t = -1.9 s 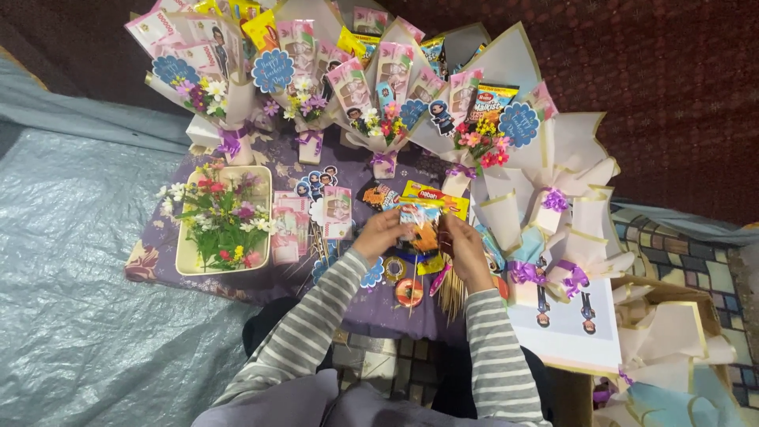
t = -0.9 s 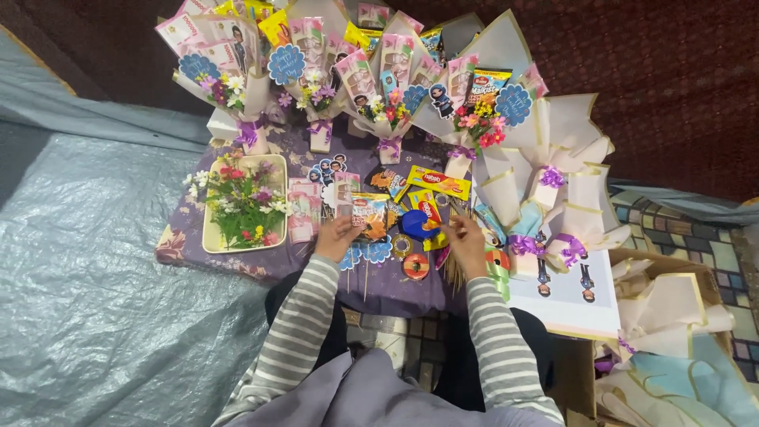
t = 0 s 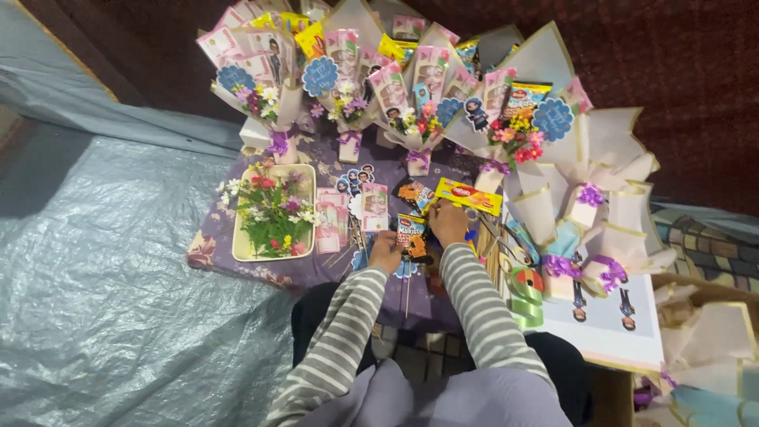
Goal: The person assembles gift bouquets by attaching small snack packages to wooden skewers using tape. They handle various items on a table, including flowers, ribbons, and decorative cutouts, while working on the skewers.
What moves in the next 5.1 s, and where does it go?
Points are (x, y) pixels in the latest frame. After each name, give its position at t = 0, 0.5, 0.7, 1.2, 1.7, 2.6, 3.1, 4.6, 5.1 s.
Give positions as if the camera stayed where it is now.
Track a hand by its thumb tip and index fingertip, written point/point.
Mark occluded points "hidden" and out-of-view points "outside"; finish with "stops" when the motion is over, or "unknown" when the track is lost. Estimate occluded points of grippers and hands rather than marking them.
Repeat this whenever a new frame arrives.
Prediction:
Malkist cracker packet taped to a skewer: (410, 235) (397, 207) (397, 202) (381, 199) stops
Malkist cracker packet with pale back: (414, 193) (420, 195) (421, 199) (411, 205) (426, 201) (455, 224) (427, 226) stops
left hand: (402, 247)/(395, 238) (386, 220)/(381, 209) (382, 213)/(378, 204) (381, 221)/(384, 211) (383, 221)/(387, 212) (440, 241)/(431, 208) (437, 233)/(414, 221) (430, 232)/(424, 223) (429, 230)/(420, 225)
right hand: (431, 210)/(437, 210) (418, 207)/(433, 200) (415, 214)/(431, 201) (424, 214)/(436, 196) (436, 209)/(446, 194) (461, 233)/(476, 222) (499, 261)/(502, 263) (502, 265)/(501, 259) (494, 276)/(499, 281)

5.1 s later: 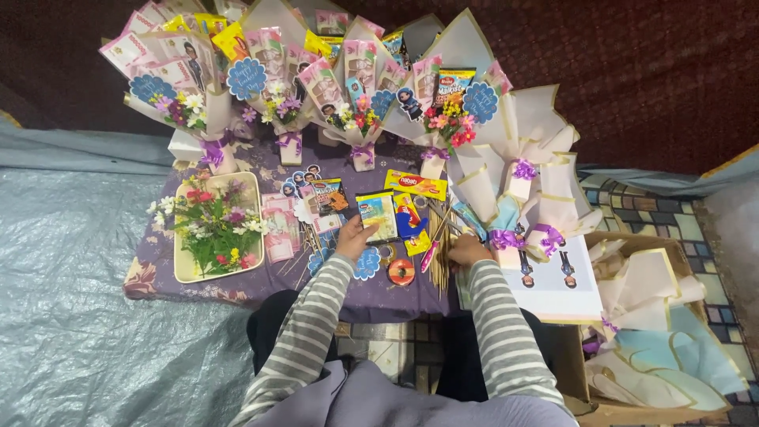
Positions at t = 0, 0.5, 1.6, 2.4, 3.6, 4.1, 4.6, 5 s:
Malkist cracker packet with pale back: (377, 217) (379, 215) (379, 214) (379, 215) (395, 224) (402, 236) stops
wooden skewer: hidden (450, 231) (450, 219) (450, 215) (447, 211) (457, 198) (449, 202) (429, 214)
left hand: (382, 223)/(373, 220) (382, 224)/(375, 219) (382, 223)/(375, 221) (380, 223)/(374, 216) (394, 233)/(392, 221) (397, 245)/(397, 232) (400, 248)/(401, 239) (400, 245)/(401, 238)
right hand: (450, 259)/(455, 263) (452, 251)/(454, 253) (448, 241)/(452, 243) (449, 232)/(451, 231) (450, 210)/(459, 200) (447, 203)/(446, 206) (445, 199)/(445, 197) (420, 214)/(438, 188)

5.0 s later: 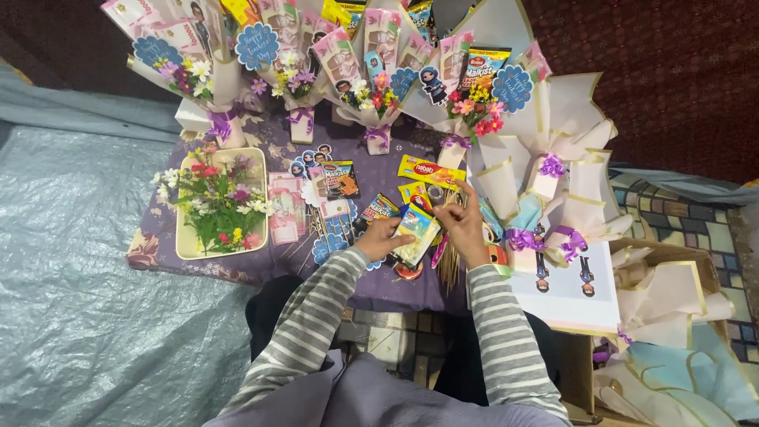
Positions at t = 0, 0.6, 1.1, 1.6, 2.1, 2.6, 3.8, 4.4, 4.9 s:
Malkist cracker packet with pale back: (414, 235) (379, 197) (362, 187) (363, 193) (398, 214) (399, 218) (403, 222) (398, 215) (391, 209)
wooden skewer: (446, 210) (391, 227) (389, 229) (381, 232) (399, 261) (395, 272) (392, 267) (396, 262) (402, 256)
blue tape dispenser: (404, 210) (404, 210) (404, 210) (401, 222) (422, 223) (424, 227) (411, 203) (412, 201) (417, 216)
left hand: (413, 240)/(413, 232) (388, 208)/(377, 192) (372, 197)/(357, 184) (382, 197)/(354, 191) (403, 226)/(398, 216) (405, 234)/(401, 223) (405, 240)/(401, 229) (401, 233)/(398, 221) (396, 227)/(394, 212)
right hand: (436, 209)/(458, 182) (394, 244)/(389, 238) (405, 252)/(396, 253) (421, 226)/(417, 225) (423, 224)/(436, 221) (419, 233)/(425, 226) (427, 221)/(424, 228) (434, 218)/(439, 229) (433, 217)/(435, 226)

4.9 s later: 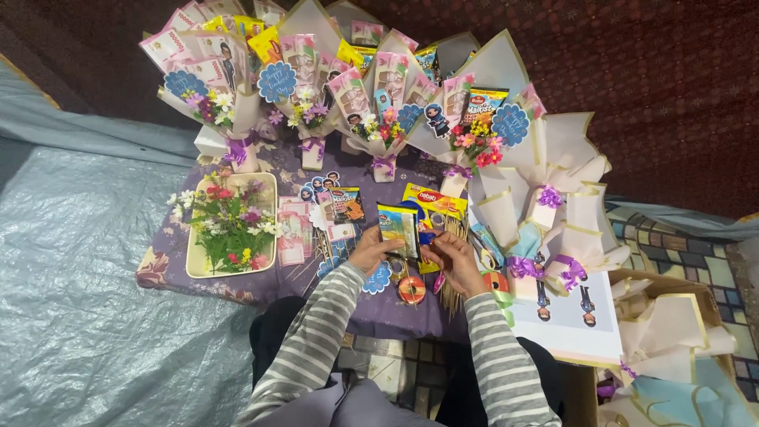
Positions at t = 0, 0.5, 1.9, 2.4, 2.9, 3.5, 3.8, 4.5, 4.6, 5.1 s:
Malkist cracker packet with pale back: (398, 230) (397, 229) (403, 228) (408, 207) (415, 219) (422, 222) stops
wooden skewer: (408, 275) (410, 274) (411, 281) (399, 255) (399, 273) (401, 278) (404, 276) stops
left hand: (403, 247)/(401, 233) (409, 240)/(385, 239) (414, 237)/(406, 235) (408, 221)/(403, 208) (419, 234)/(410, 220) (425, 241)/(414, 224) (425, 239)/(409, 220) (419, 225)/(417, 222) (422, 224)/(415, 220) (423, 223)/(422, 221)
right hand: (438, 238)/(440, 247) (433, 241)/(438, 246) (430, 230)/(448, 219) (451, 228)/(459, 228) (434, 223)/(427, 215) (431, 226)/(436, 200) (426, 224)/(442, 199) (427, 225)/(451, 198) (429, 223)/(451, 198) (435, 217)/(448, 200)

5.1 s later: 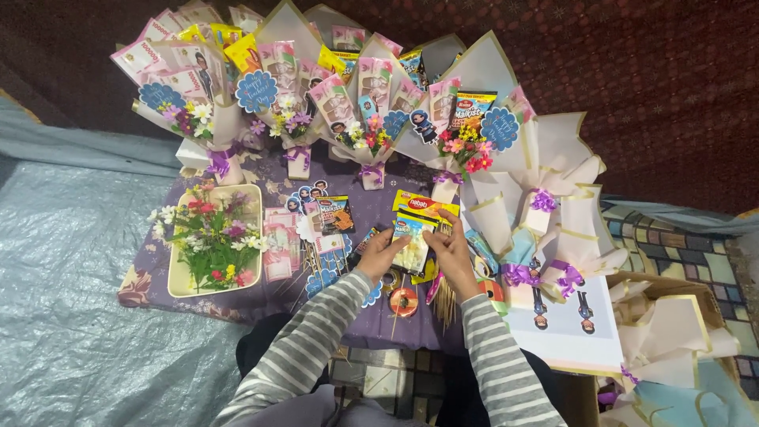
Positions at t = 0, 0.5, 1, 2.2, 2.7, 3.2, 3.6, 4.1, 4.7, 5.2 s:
Malkist cracker packet with pale back: (412, 242) (415, 223) (386, 209) (416, 228) (414, 225) (403, 213) (401, 210) (405, 212) (390, 208) (380, 216)
wooden skewer: (398, 299) (396, 278) (389, 263) (379, 265) (378, 265) (380, 262) (380, 261) (386, 265) (411, 261) (390, 178)
blue tape dispenser: (422, 252) (422, 252) (416, 244) (428, 249) (426, 247) (420, 237) (418, 237) (421, 238) (409, 246) (409, 246)
left hand: (413, 240)/(412, 237) (413, 245)/(405, 237) (393, 233)/(375, 224) (405, 249)/(404, 237) (402, 244)/(402, 234) (397, 236)/(395, 229) (395, 232)/(395, 226) (402, 236)/(400, 230) (401, 242)/(389, 216) (387, 238)/(386, 221)
right hand: (425, 233)/(438, 214) (450, 218)/(456, 204) (437, 262)/(433, 237) (430, 239)/(428, 247) (439, 235)/(437, 240) (436, 237)/(439, 241) (431, 241)/(434, 245) (424, 241)/(442, 224) (411, 247)/(425, 233) (418, 243)/(419, 239)

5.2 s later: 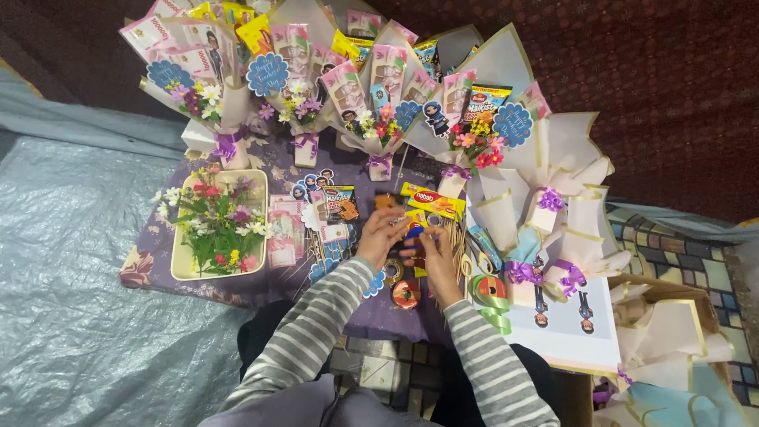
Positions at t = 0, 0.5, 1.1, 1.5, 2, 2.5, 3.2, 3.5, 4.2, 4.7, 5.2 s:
Malkist cracker packet with pale back: (388, 206) (398, 197) (382, 205) (390, 204) (386, 199) (382, 203) (393, 210) (396, 211) (395, 213) (391, 213) (400, 220)
wooden skewer: (400, 168) (416, 156) (419, 200) (422, 242) (413, 245) (408, 254) (421, 256) (423, 256) (422, 258) (419, 262) (415, 276)
left hand: (394, 229)/(394, 211) (388, 203)/(372, 187) (381, 212)/(380, 205) (372, 218)/(392, 209) (399, 223)/(388, 216) (396, 224)/(389, 218) (409, 232)/(400, 227) (410, 233)/(402, 227) (409, 234)/(402, 228) (407, 232)/(398, 226) (412, 235)/(395, 232)
right hand: (426, 235)/(427, 231) (443, 223)/(450, 220) (447, 219)/(446, 221) (419, 243)/(431, 224) (410, 244)/(426, 230) (410, 237)/(414, 233) (415, 240)/(429, 218) (417, 238)/(433, 222) (416, 239)/(433, 224) (414, 243)/(432, 222) (414, 243)/(431, 229)

